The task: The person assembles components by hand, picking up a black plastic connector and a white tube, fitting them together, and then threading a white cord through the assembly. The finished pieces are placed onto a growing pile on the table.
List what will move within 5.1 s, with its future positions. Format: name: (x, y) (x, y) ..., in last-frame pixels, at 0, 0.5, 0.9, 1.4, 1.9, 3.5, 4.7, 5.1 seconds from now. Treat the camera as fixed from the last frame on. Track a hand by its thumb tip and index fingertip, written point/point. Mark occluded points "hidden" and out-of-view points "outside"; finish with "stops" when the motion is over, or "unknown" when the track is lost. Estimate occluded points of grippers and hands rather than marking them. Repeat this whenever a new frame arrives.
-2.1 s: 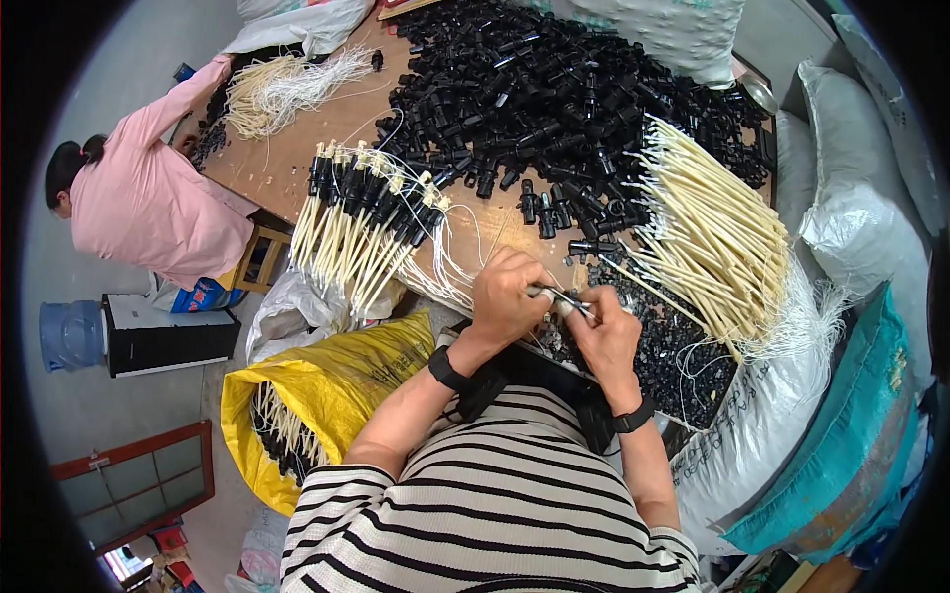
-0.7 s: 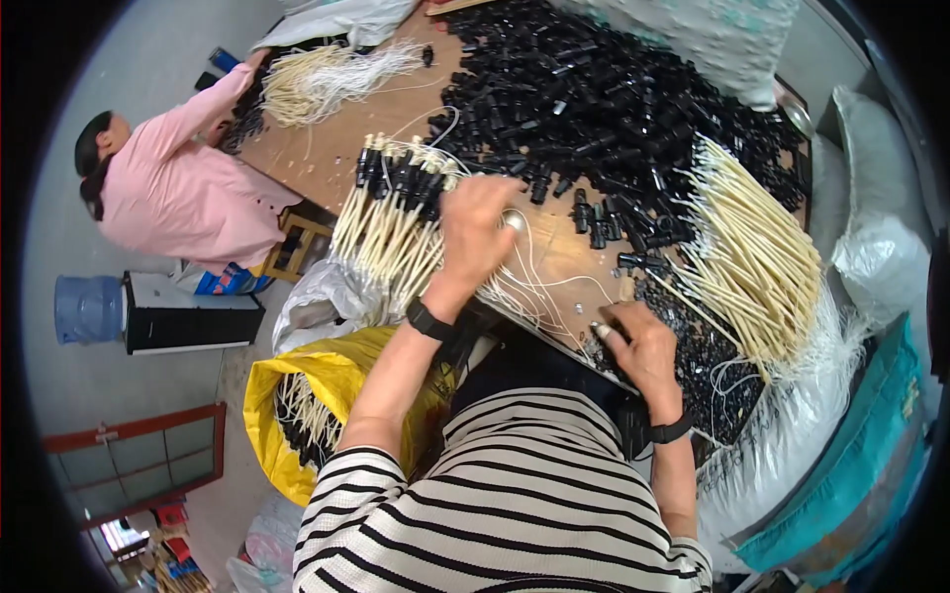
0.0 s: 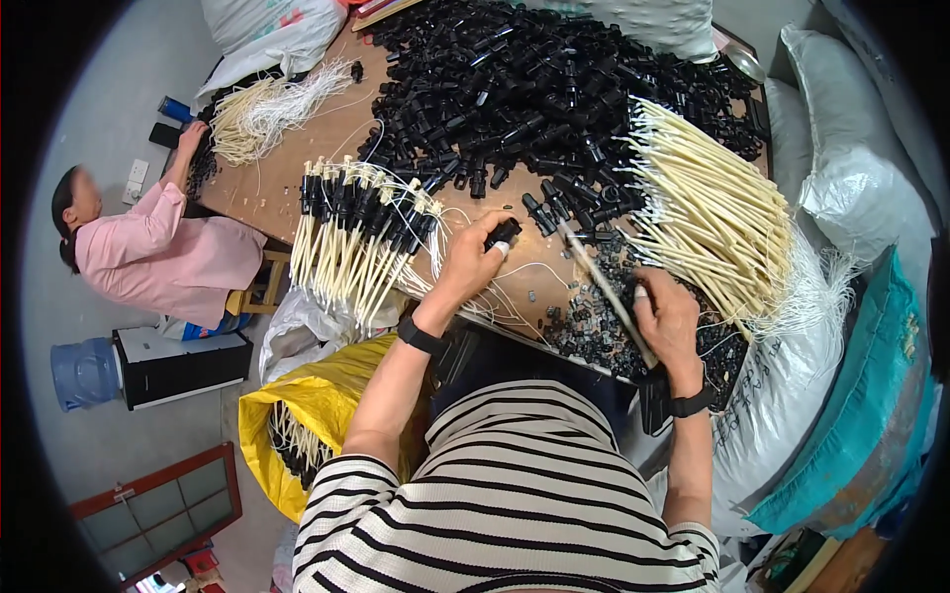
black plastic connector: (502, 234) (495, 274) (508, 298) (517, 277) (557, 306) (547, 306) (586, 313) (580, 315)
cream tube with white cord: (612, 296) (584, 303) (597, 298) (588, 313) (599, 314) (507, 308) (548, 320) (544, 321)
left hand: (502, 243)/(511, 220) (490, 284)/(509, 260) (503, 304)/(525, 288) (515, 287)/(539, 260) (556, 303)/(581, 295) (547, 316)/(563, 281) (539, 262)/(549, 252) (542, 262)/(549, 246)
right hand: (645, 289)/(642, 275) (597, 315)/(602, 310) (610, 310)/(608, 300) (602, 326)/(591, 304) (627, 317)/(633, 286) (573, 319)/(566, 301) (598, 305)/(598, 300) (594, 306)/(593, 303)

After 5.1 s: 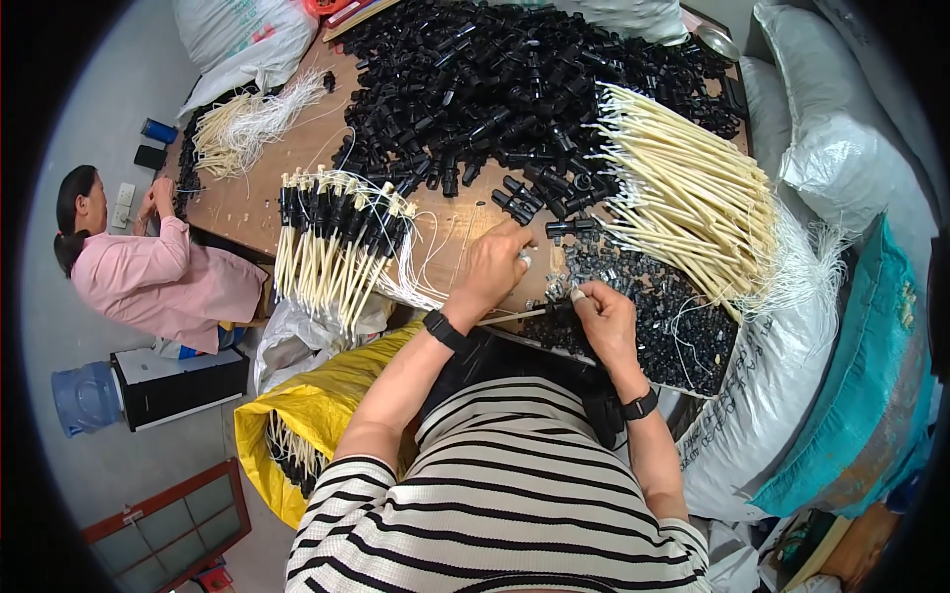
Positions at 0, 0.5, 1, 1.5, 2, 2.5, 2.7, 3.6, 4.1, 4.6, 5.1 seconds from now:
black plastic connector: (564, 307) (567, 306) (560, 299) (559, 298) (562, 300) (360, 218) (313, 196) hidden hidden hidden hidden
cream tube with white cord: (527, 314) (530, 312) (523, 306) (522, 306) (520, 304) (337, 257) (301, 238) hidden hidden hidden hidden
black plastic connector: (512, 206) (512, 206) (512, 206) (512, 206) (512, 206) (512, 206) (512, 206) (512, 233) (507, 258) (522, 262) (515, 279)
cream tube with white cord: hidden hidden hidden hidden hidden hidden hidden (620, 264) (575, 292) (493, 285) (485, 286)
left hand: (523, 256)/(529, 240) (509, 249)/(517, 236) (563, 285)/(564, 267) (542, 280)/(548, 266) (545, 303)/(559, 286) (368, 216)/(360, 204) (321, 204)/(304, 187) (510, 241)/(516, 223) (512, 264)/(520, 253) (519, 270)/(523, 268) (502, 288)/(524, 265)
right hand: (578, 297)/(577, 294) (581, 294)/(579, 296) (567, 289)/(562, 284) (570, 293)/(570, 286) (578, 305)/(575, 291) (565, 257)/(563, 246) (521, 297)/(522, 284) (640, 286)/(643, 278) (595, 308)/(596, 299) (553, 309)/(556, 293) (558, 293)/(554, 277)

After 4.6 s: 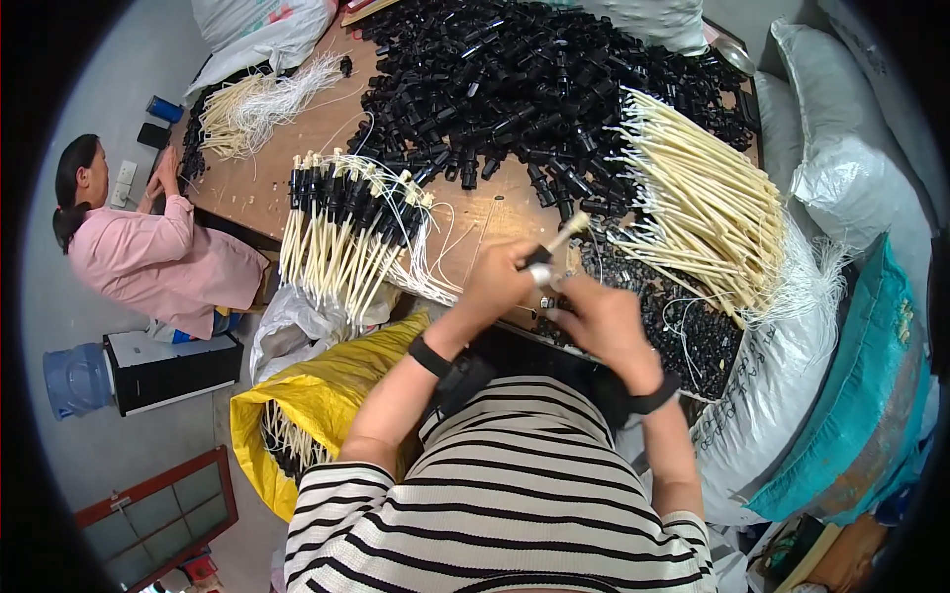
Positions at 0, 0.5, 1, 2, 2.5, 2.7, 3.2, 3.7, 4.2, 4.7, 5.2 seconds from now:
black plastic connector: (534, 259) (528, 277) (536, 294) (571, 304) (555, 292) (558, 295) (553, 291) (561, 309) (525, 298) (534, 305) (439, 221)
cream tube with white cord: (505, 282) (497, 282) (501, 296) (528, 308) (518, 304) (521, 305) (515, 301) (513, 310) (489, 306) (492, 303) (414, 257)
left hand: (531, 267)/(535, 265) (514, 285)/(536, 262) (527, 296)/(548, 279) (568, 304)/(586, 298) (549, 288)/(558, 279) (543, 285)/(550, 280) (537, 303)/(563, 275) (535, 315)/(561, 293) (518, 308)/(530, 287) (517, 305)/(529, 289) (449, 227)/(446, 194)
right hand: (564, 308)/(568, 292) (570, 292)/(567, 276) (559, 305)/(551, 286) (571, 293)/(564, 288) (570, 294)/(570, 284) (569, 296)/(571, 284) (591, 303)/(581, 283) (568, 310)/(573, 299) (559, 310)/(544, 292) (546, 305)/(551, 291) (550, 320)/(551, 296)

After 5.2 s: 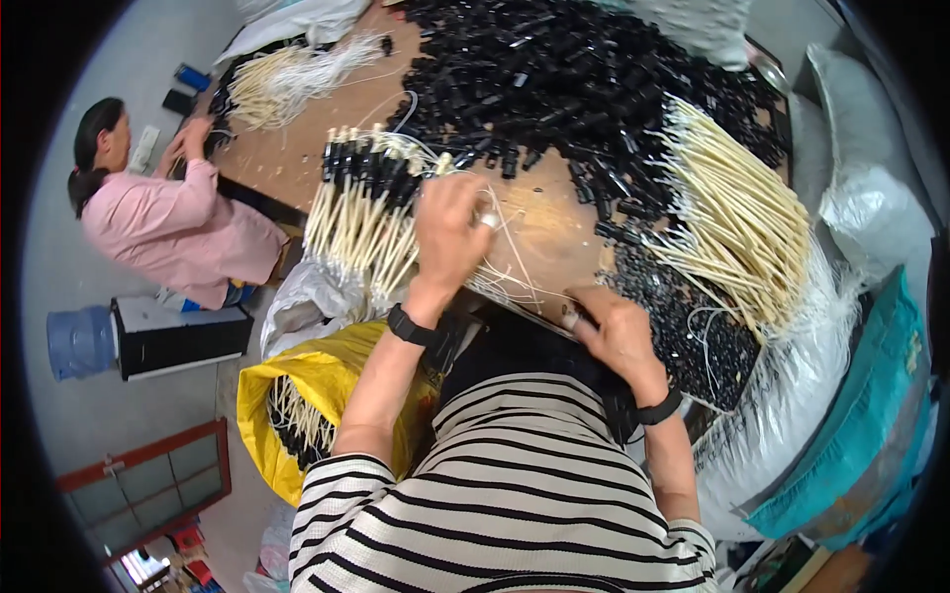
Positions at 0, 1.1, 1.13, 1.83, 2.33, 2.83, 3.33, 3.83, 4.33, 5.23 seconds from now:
black plastic connector: (475, 208) (434, 185) stops
cream tube with white cord: (445, 242) (409, 226) stops
black plastic connector: (615, 233) (567, 255) (568, 258) (557, 265) (590, 285) (571, 260) (563, 265) (573, 283) (565, 270) (576, 291)
cream tube with white cord: hidden (653, 302) (649, 308) (652, 313) (630, 302) (540, 273) (531, 281) (544, 285) (534, 277) (541, 295)
left hand: (485, 214)/(485, 181) (560, 265)/(584, 245) (563, 270)/(587, 249) (552, 272)/(572, 259) (585, 281)/(603, 273) (573, 263)/(579, 252) (561, 281)/(571, 263) (555, 287)/(579, 271) (555, 275)/(571, 257) (574, 302)/(596, 276)
right hand: (577, 317)/(580, 293) (616, 287)/(617, 271) (607, 290)/(609, 277) (633, 287)/(635, 296) (608, 291)/(609, 233) (661, 293)/(672, 297) (591, 303)/(594, 285) (599, 296)/(596, 282) (610, 297)/(609, 283) (596, 303)/(592, 287)

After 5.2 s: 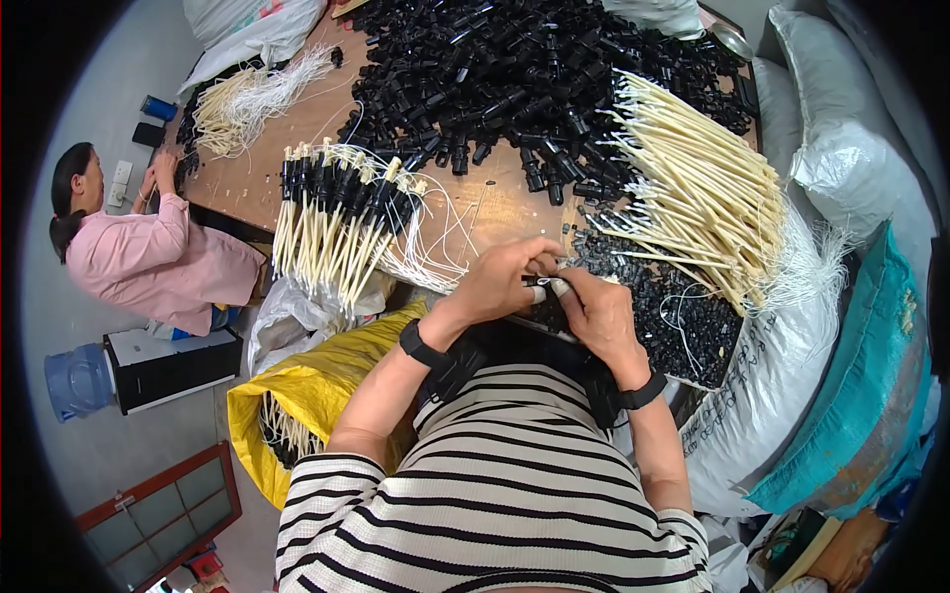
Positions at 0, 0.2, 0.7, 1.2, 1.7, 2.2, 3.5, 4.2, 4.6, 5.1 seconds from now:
black plastic connector: (540, 280) (549, 285) (584, 291) (573, 288) (575, 287) (587, 285) (584, 272) (576, 269) (471, 221) hidden
cream tube with white cord: (505, 288) (516, 290) (544, 299) (536, 296) (538, 292) (547, 291) (543, 282) (533, 274) (438, 241) hidden
left hand: (540, 291)/(559, 262) (531, 275)/(545, 274) (582, 260)/(590, 258) (531, 255)/(554, 237) (564, 276)/(572, 271) (540, 229)/(553, 212) (560, 248)/(564, 242) (559, 277)/(579, 258) (467, 224)/(471, 212) (512, 186)/(529, 170)
right hand: (562, 290)/(556, 274) (562, 291)/(556, 277) (600, 285)/(593, 275) (589, 276)/(585, 272) (589, 281)/(585, 278) (598, 278)/(595, 278) (589, 274)/(590, 259) (588, 280)/(585, 262) (588, 230)/(587, 216) (615, 273)/(618, 262)

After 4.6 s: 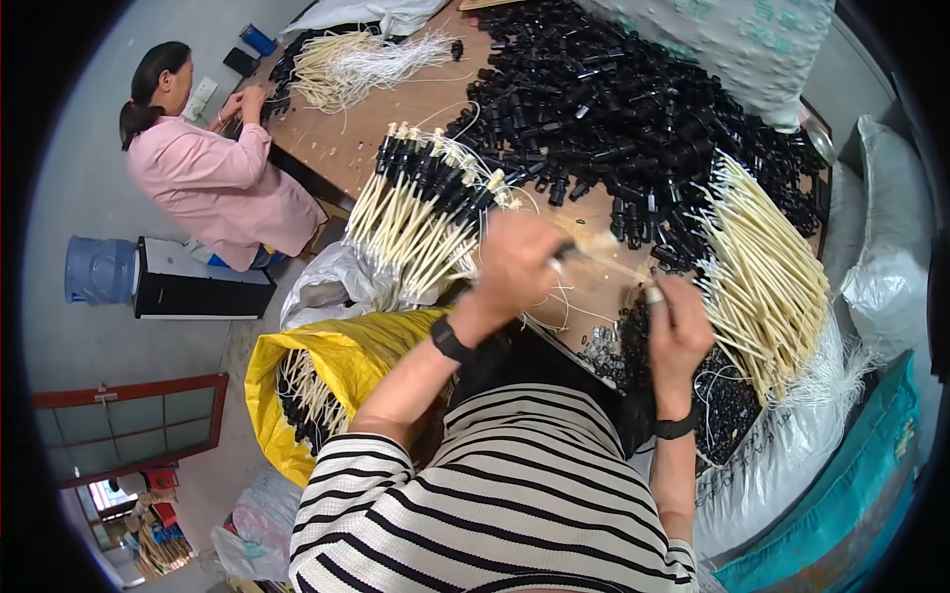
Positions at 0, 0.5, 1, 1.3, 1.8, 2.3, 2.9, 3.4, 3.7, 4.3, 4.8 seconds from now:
black plastic connector: hidden (605, 222) (619, 254) (604, 262) (585, 281) (601, 283) (607, 308) (607, 326) (606, 329) (618, 364) (621, 351)
cream tube with white cord: hidden hidden (746, 301) (681, 262) (643, 331) (570, 298) (573, 306) (573, 319) (571, 322) (576, 356) (583, 340)
cream tube with white cord: hidden hidden hidden (699, 273) (685, 294) stops
left hand: (553, 253)/(561, 244) (597, 228)/(617, 218) (609, 261)/(628, 244) (601, 271)/(622, 253) (584, 278)/(616, 274) (602, 295)/(608, 290) (590, 310)/(616, 302) (591, 325)/(621, 309) (600, 316)/(619, 307) (575, 306)/(586, 292) (581, 273)/(595, 263)
right hand: (658, 292)/(661, 279) (666, 336)/(672, 326) (753, 299)/(761, 287) (706, 321)/(709, 311) (674, 365)/(675, 358) (638, 342)/(645, 338) (631, 331)/(634, 317) (624, 333)/(621, 314) (621, 334)/(621, 314) (632, 358)/(630, 354) (636, 349)/(632, 345)

